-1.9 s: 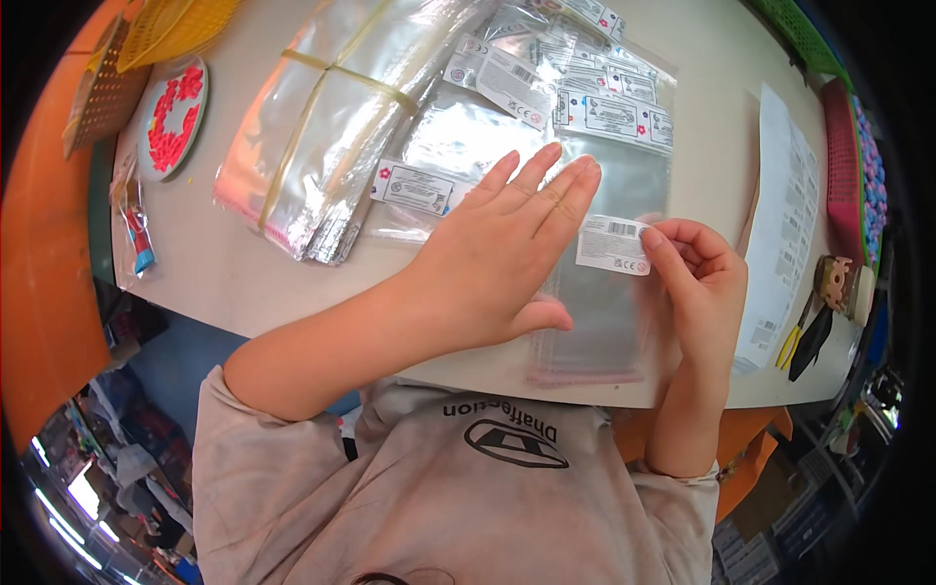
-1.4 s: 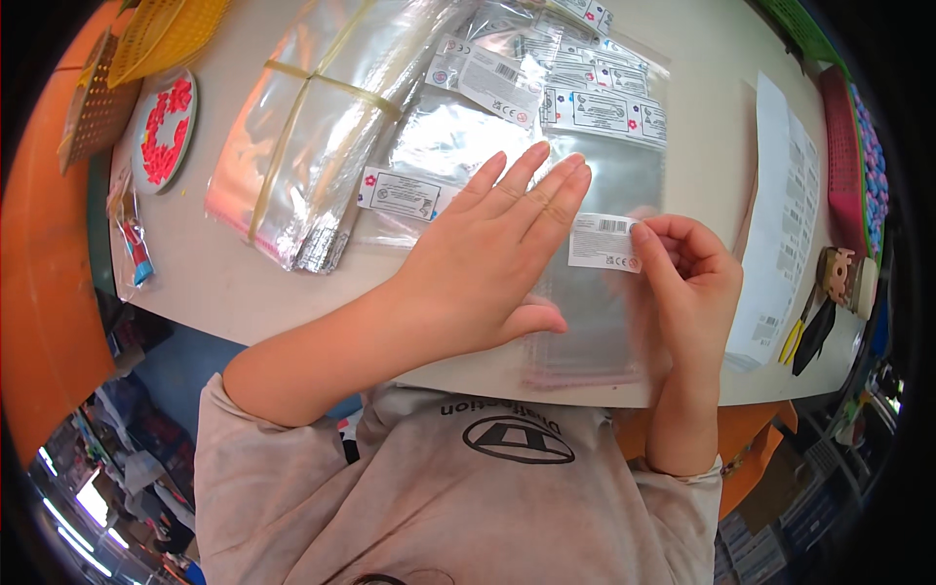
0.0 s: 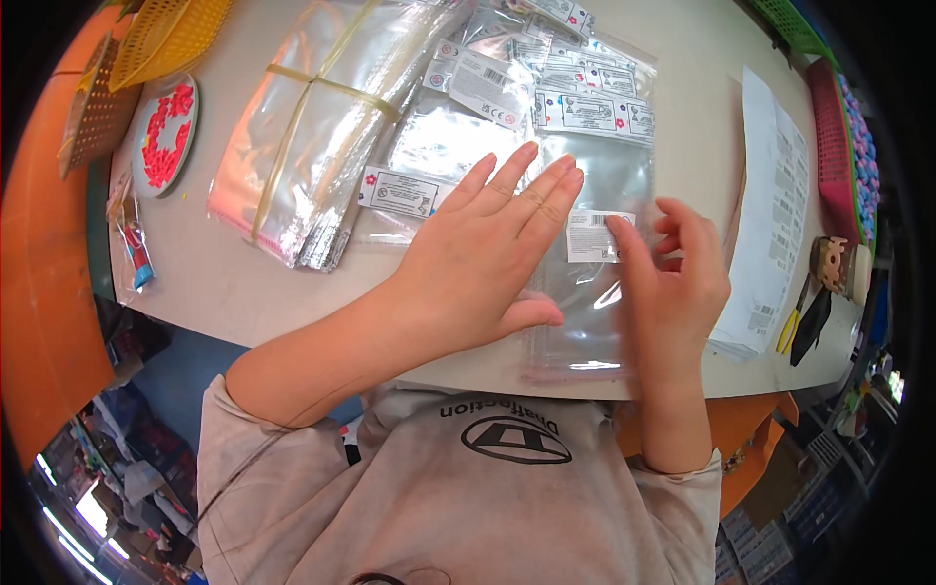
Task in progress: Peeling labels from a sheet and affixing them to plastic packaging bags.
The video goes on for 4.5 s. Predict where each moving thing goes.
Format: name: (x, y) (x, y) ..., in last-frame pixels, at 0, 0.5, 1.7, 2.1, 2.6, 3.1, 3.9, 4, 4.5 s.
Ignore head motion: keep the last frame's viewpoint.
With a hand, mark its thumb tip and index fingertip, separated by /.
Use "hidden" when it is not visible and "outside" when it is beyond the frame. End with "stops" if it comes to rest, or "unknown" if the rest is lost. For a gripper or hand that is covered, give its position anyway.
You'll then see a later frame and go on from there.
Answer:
white barcode label sheet: (768, 212) (768, 212) (768, 212) (768, 212) (696, 170) (697, 178) (681, 173) (689, 164) (756, 218)
white barcode sticker: (597, 237) (580, 233) (534, 165) (469, 145) stops
clear plastic bag: (588, 275) (588, 275) (521, 202) (454, 167) stops
white barcode sticker: hidden hidden hidden hidden (708, 295) (695, 280) (683, 304) (775, 355) (736, 317)
right hand: (631, 226)/(653, 211) (579, 298)/(592, 221) (607, 265)/(629, 210) (729, 267)/(754, 247) (721, 292)/(746, 265) (682, 289)/(702, 272) (702, 312)/(710, 314) (778, 365)/(784, 366) (760, 322)/(759, 311)

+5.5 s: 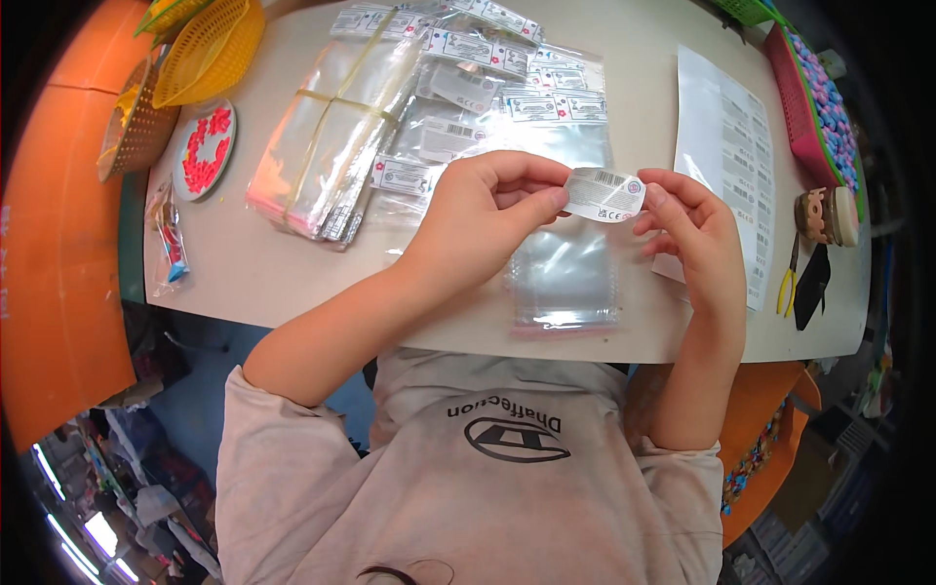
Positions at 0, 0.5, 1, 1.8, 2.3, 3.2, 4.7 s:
white barcode sticker: (604, 195) (604, 201) (611, 208) (577, 219) (577, 221) (568, 219) hidden
clear plastic bag: (563, 241) (563, 241) (563, 241) (563, 241) (563, 241) (563, 241) (439, 162)
left hand: (560, 197)/(564, 180) (566, 225)/(563, 180) (548, 297)/(540, 180) (566, 296)/(530, 167) unknown
right hand: (650, 188)/(643, 180) (644, 188)/(637, 186) (646, 189)/(639, 189) (603, 197)/(600, 199) (600, 199)/(599, 203) (585, 208)/(595, 199) (624, 235)/(635, 182)

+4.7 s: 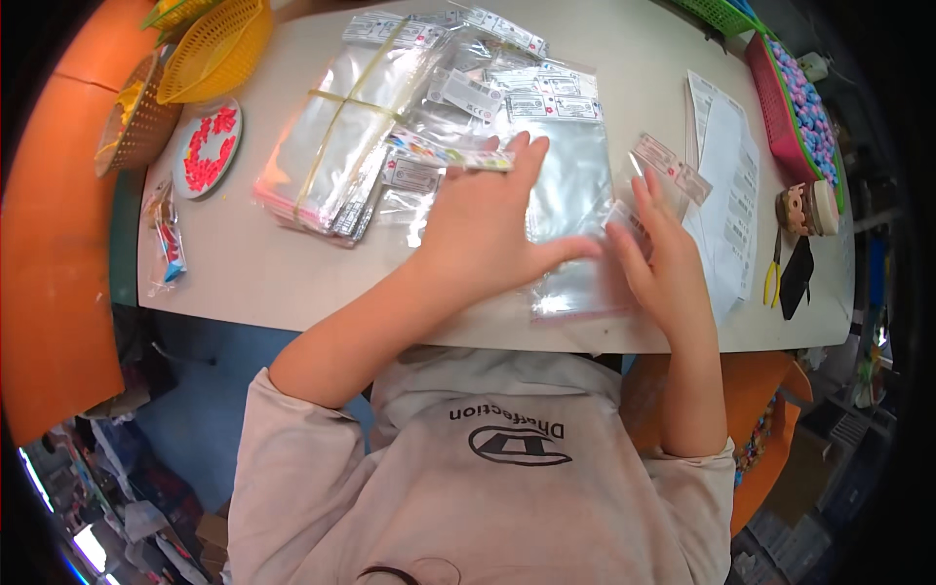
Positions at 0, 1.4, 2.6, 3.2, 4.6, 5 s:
white barcode label sheet: (728, 197) (716, 195) (643, 173) (635, 160) stops
clear plastic bag: (446, 164) (478, 144) (472, 155) stops
white barcode sticker: hidden hidden (670, 209) (673, 206) (659, 208) (651, 208)
left hand: (577, 248)/(532, 143) (477, 196)/(484, 164) (653, 172)/(651, 162) (668, 177)/(668, 164) (640, 154)/(636, 146) (638, 154)/(629, 143)
right hand: (619, 233)/(627, 185) (691, 225)/(719, 208) (683, 239)/(699, 210) (674, 230)/(686, 203) (683, 223)/(691, 204) (669, 233)/(675, 218)

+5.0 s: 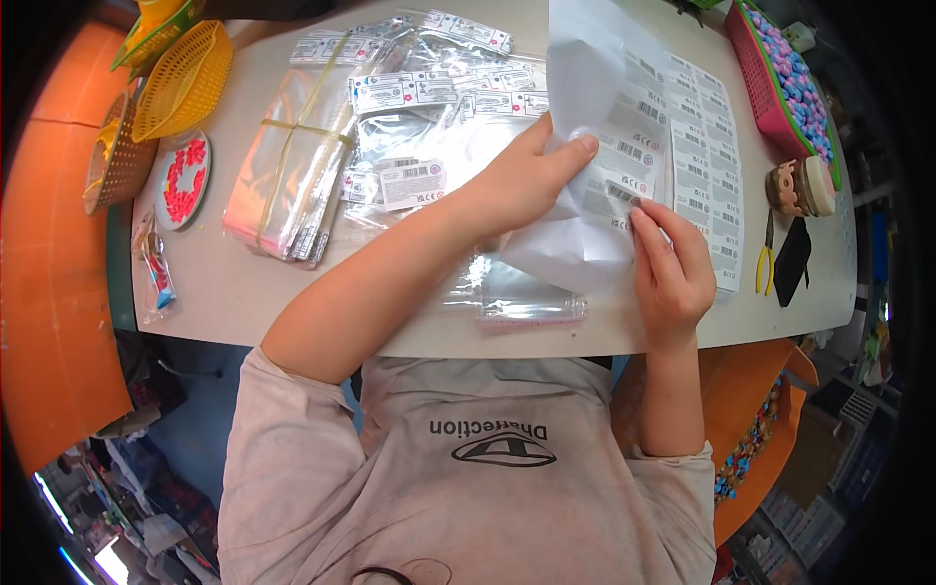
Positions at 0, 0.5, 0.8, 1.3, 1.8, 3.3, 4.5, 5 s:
white barcode label sheet: (603, 149) (614, 158) (608, 159) (601, 161) (597, 168) (679, 196) (693, 174) (693, 174)
white barcode sticker: (617, 200) (617, 202) (614, 202) (605, 200) (595, 194) (707, 211) (602, 185) (544, 218)
left hand: (595, 144)/(591, 131) (613, 164)/(614, 141) (617, 176)/(619, 142) (606, 169)/(602, 150) (598, 157)/(597, 151) (678, 137)/(644, 141) (522, 241)/(514, 150) (524, 276)/(503, 158)
right hand: (639, 225)/(643, 209) (628, 215)/(639, 194) (624, 215)/(632, 200) (618, 220)/(622, 207) (608, 205)/(608, 188) (749, 223)/(735, 204) (622, 177)/(617, 182) (559, 194)/(569, 211)

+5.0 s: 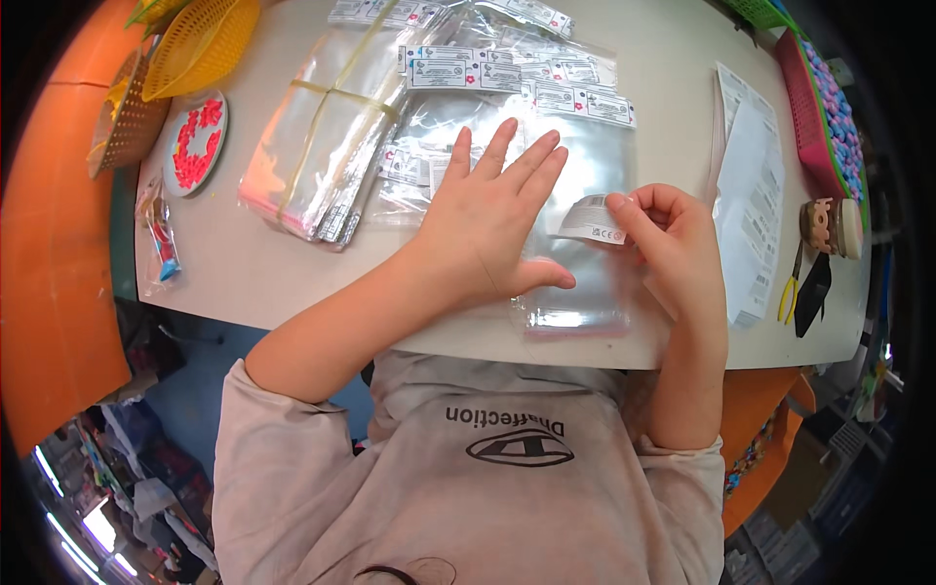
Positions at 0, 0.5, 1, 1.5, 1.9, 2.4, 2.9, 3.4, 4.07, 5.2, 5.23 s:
white barcode label sheet: (746, 205) (746, 205) (746, 205) (746, 205) (746, 205) (746, 205) (746, 205) (746, 205) (746, 205) (709, 209) (702, 207)
right hand: (613, 199)/(619, 217) (605, 193)/(610, 208) (603, 194)/(611, 212) (600, 195)/(611, 211) (599, 194)/(612, 210) (600, 201)/(614, 212) (639, 210)/(667, 178) (642, 236)/(655, 203) (649, 231)/(675, 193) (750, 226)/(752, 221) (748, 223)/(747, 218)

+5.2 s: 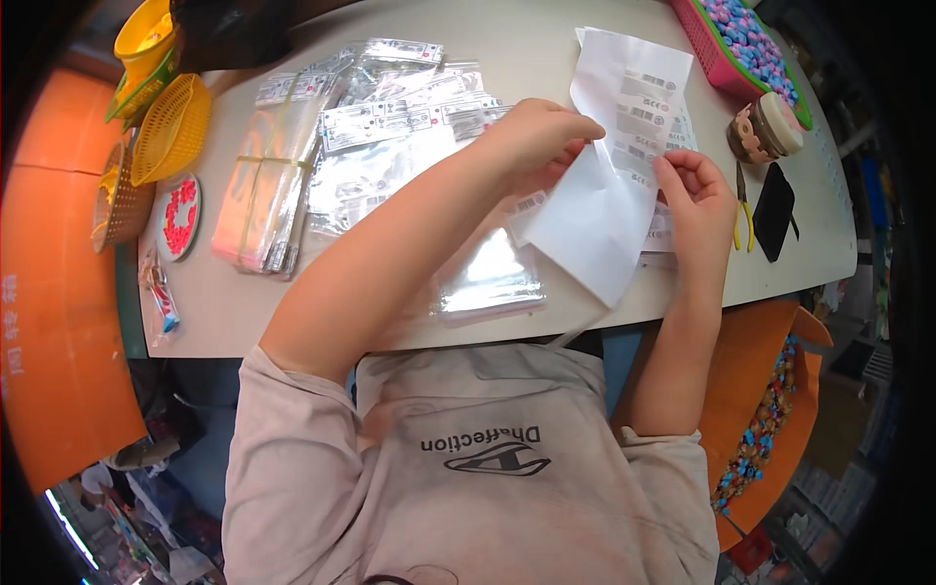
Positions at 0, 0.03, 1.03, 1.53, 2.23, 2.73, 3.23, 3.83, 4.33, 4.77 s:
white barcode label sheet: (614, 164) (606, 164) (517, 189) (511, 179) (516, 184) (514, 180) (511, 179) (508, 187) stops
left hand: (602, 132)/(588, 142) (597, 133)/(583, 143) (524, 146)/(531, 136) (524, 155)/(535, 127) (535, 171)/(543, 139) (537, 169)/(538, 138) (527, 157)/(529, 132) (528, 139)/(536, 124) (532, 147)/(535, 131) (528, 144)/(531, 134)
right hand: (660, 162)/(663, 158) (654, 159)/(655, 156) (561, 186)/(568, 141) (570, 189)/(572, 150) (562, 196)/(561, 159) (561, 192)/(558, 173) (575, 171)/(584, 146) (559, 175)/(564, 141) (565, 177)/(562, 156) (560, 178)/(558, 160)

